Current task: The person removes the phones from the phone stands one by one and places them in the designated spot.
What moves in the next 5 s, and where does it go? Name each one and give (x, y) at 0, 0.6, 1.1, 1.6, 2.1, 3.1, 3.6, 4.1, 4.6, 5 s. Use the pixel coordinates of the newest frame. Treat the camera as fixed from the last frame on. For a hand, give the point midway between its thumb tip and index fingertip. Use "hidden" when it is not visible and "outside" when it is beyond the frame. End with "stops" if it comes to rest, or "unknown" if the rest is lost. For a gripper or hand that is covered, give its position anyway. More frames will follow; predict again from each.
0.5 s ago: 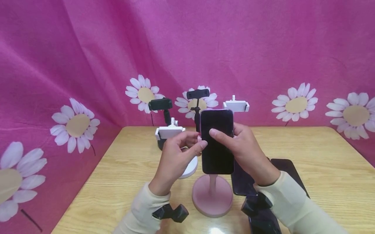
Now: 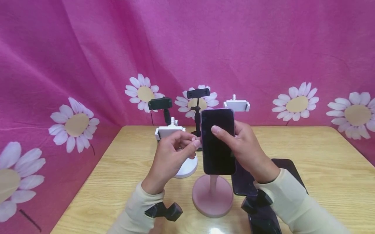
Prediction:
black-screen phone with purple edges: (218, 142) (220, 144) (214, 147) (214, 148) (245, 141) (282, 204) (296, 230) (291, 225) (291, 224) (290, 222)
left hand: (201, 140) (201, 139) (204, 140) (203, 141) (206, 140) (206, 140) (206, 140) (206, 140) (206, 140) (206, 167)
right hand: (213, 126) (215, 128) (213, 131) (210, 132) (243, 126) unknown

